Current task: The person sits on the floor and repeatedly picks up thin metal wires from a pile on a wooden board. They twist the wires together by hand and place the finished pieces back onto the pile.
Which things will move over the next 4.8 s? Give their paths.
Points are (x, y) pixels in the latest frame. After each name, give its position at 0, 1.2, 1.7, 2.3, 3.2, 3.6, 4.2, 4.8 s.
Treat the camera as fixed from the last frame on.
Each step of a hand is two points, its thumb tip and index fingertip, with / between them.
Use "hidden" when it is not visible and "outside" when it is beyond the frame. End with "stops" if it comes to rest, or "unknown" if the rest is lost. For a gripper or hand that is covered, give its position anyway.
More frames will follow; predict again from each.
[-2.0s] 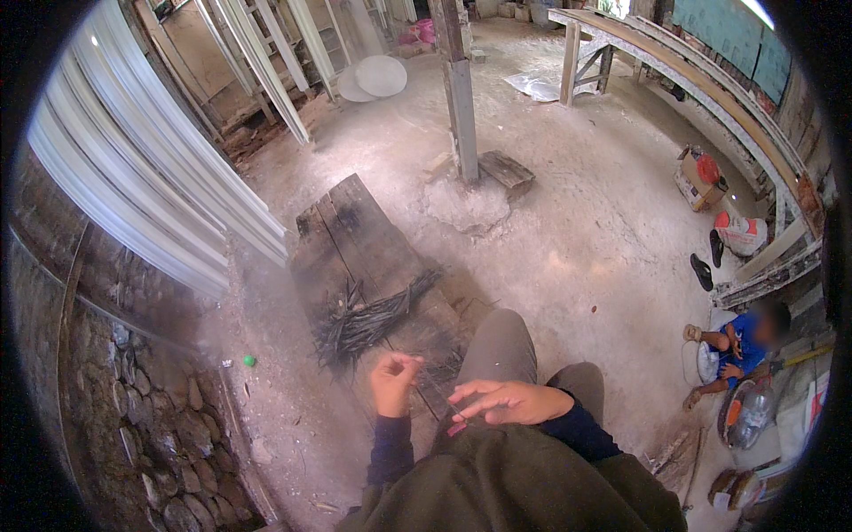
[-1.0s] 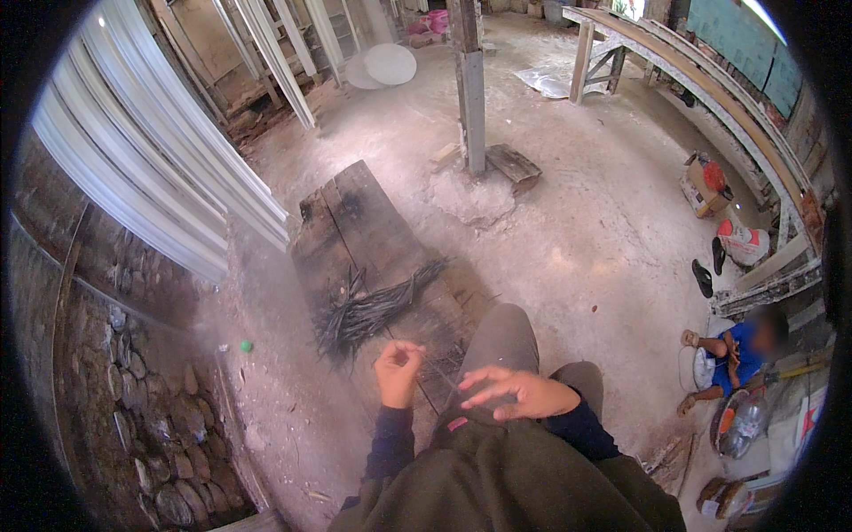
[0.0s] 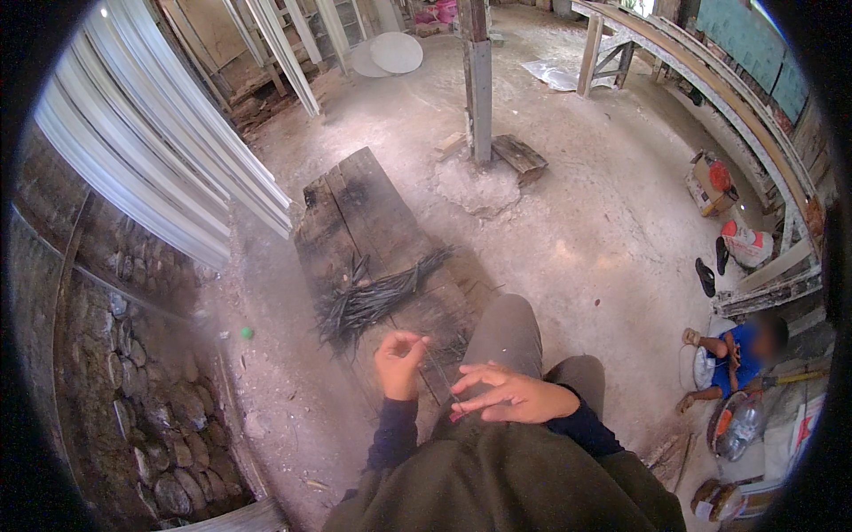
thin dark wire strip: (441, 372) (495, 357) (439, 383) (486, 354) (466, 346) (426, 370) (431, 344) hidden
left hand: (425, 340)/(421, 343) (476, 404)/(466, 401) (420, 338)/(415, 335) (463, 362)/(466, 361) (433, 351)/(435, 349) (396, 341)/(398, 341) (405, 340)/(397, 337) (347, 326)/(339, 322)
right hand: (481, 420)/(472, 417) (509, 331)/(507, 318) (483, 428)/(466, 423) (502, 348)/(510, 349) (500, 343)/(503, 338) (448, 388)/(456, 387) (459, 347)/(459, 338) (462, 347)/(462, 342)

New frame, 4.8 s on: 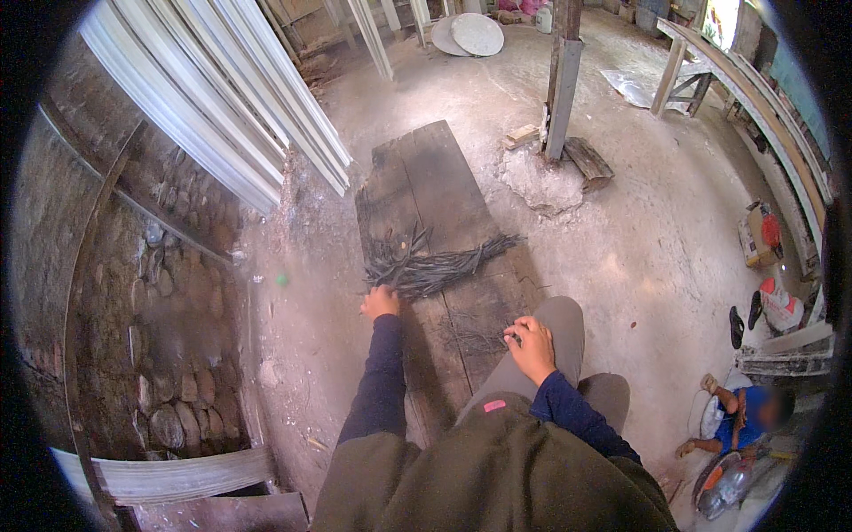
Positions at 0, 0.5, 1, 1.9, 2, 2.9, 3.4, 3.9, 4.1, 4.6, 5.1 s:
thin dark wire strip: hidden (458, 310) (518, 331) (628, 290) (581, 268) (517, 348) (515, 352) (525, 353) (523, 357) (525, 360) (525, 353)
left hand: (395, 294)/(387, 288) (434, 319)/(441, 305) (442, 325)/(449, 315) (449, 311)/(452, 306) (494, 327)/(496, 325) (513, 337)/(514, 338) (509, 334)/(508, 334) (522, 353)/(515, 349) (523, 359)/(513, 347) (525, 369)/(514, 342) (519, 367)/(509, 330)
right hand: (510, 339)/(510, 334) (472, 329)/(478, 291) (587, 336)/(584, 352) (646, 332)/(634, 323) (585, 327)/(581, 317) (521, 349)/(524, 346) (522, 361)/(522, 353) (537, 358)/(538, 352) (533, 362)/(533, 355) (535, 353)/(537, 349) (530, 362)/(531, 354)

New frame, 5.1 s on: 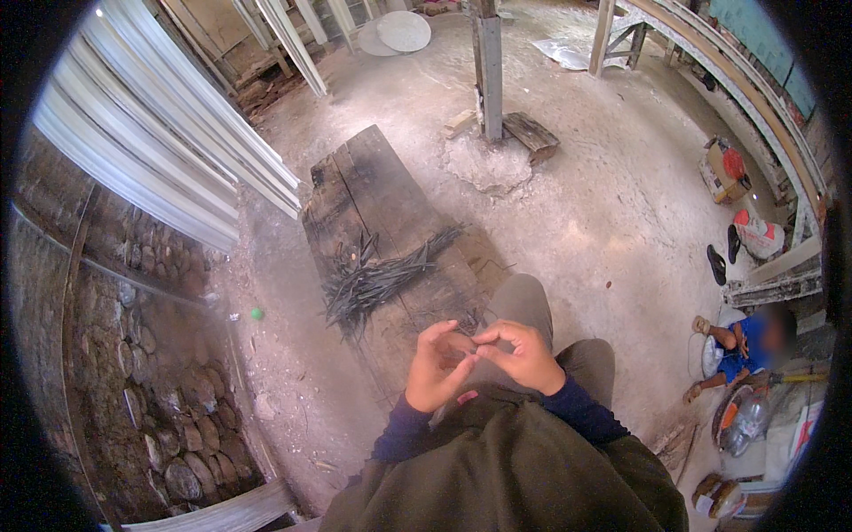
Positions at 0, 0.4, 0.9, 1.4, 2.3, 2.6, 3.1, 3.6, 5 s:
thin dark wire strip: (474, 342) (476, 340) (486, 340) (476, 346) (494, 338) (475, 342) (513, 354) (440, 351) (494, 344)
left hand: (472, 357)/(451, 322) (473, 344)/(447, 323) (479, 347)/(478, 337) (473, 345)/(471, 341) (487, 361)/(481, 333) (451, 334)/(449, 326) (490, 391)/(493, 386) (417, 315)/(411, 313) (476, 346)/(476, 343)
right hand: (481, 349)/(481, 341) (481, 345)/(481, 338) (497, 341)/(487, 340) (483, 347)/(486, 347) (502, 323)/(500, 319) (513, 343)/(500, 333) (522, 319)/(519, 309) (477, 388)/(467, 383) (509, 341)/(515, 332)

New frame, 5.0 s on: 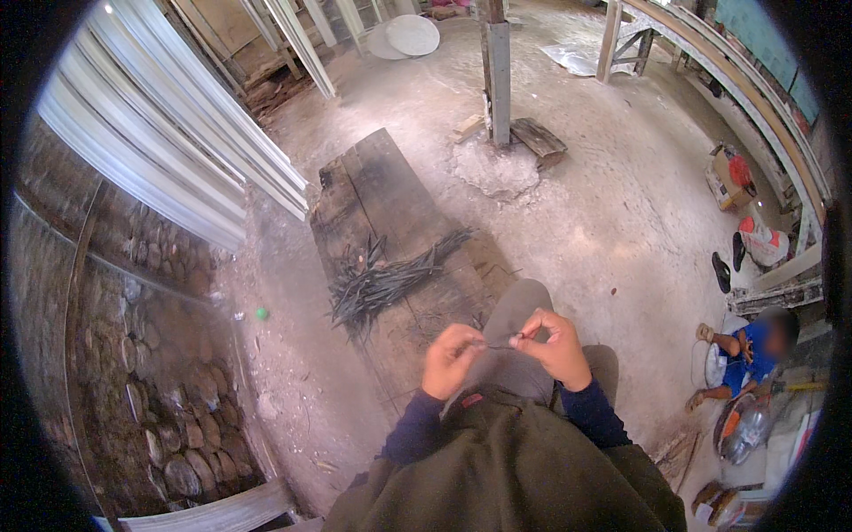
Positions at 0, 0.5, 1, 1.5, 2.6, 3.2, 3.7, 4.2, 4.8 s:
thin dark wire strip: (499, 347) (489, 334) (493, 340) (500, 332) (498, 334) (523, 346) (511, 338) (475, 359) (520, 339)
left hand: (481, 349)/(482, 347) (455, 341)/(451, 336) (471, 351)/(476, 350) (467, 347)/(463, 342) (466, 344)/(463, 340) (500, 367)/(504, 366) (492, 370)/(492, 366) (448, 330)/(448, 326) (523, 380)/(520, 380)
right hand: (514, 345)/(521, 336) (528, 345)/(525, 337) (514, 342)/(525, 338) (528, 330)/(526, 322) (527, 335)/(524, 327) (526, 325)/(536, 325) (530, 321)/(530, 312) (494, 398)/(488, 384) (510, 304)/(512, 294)

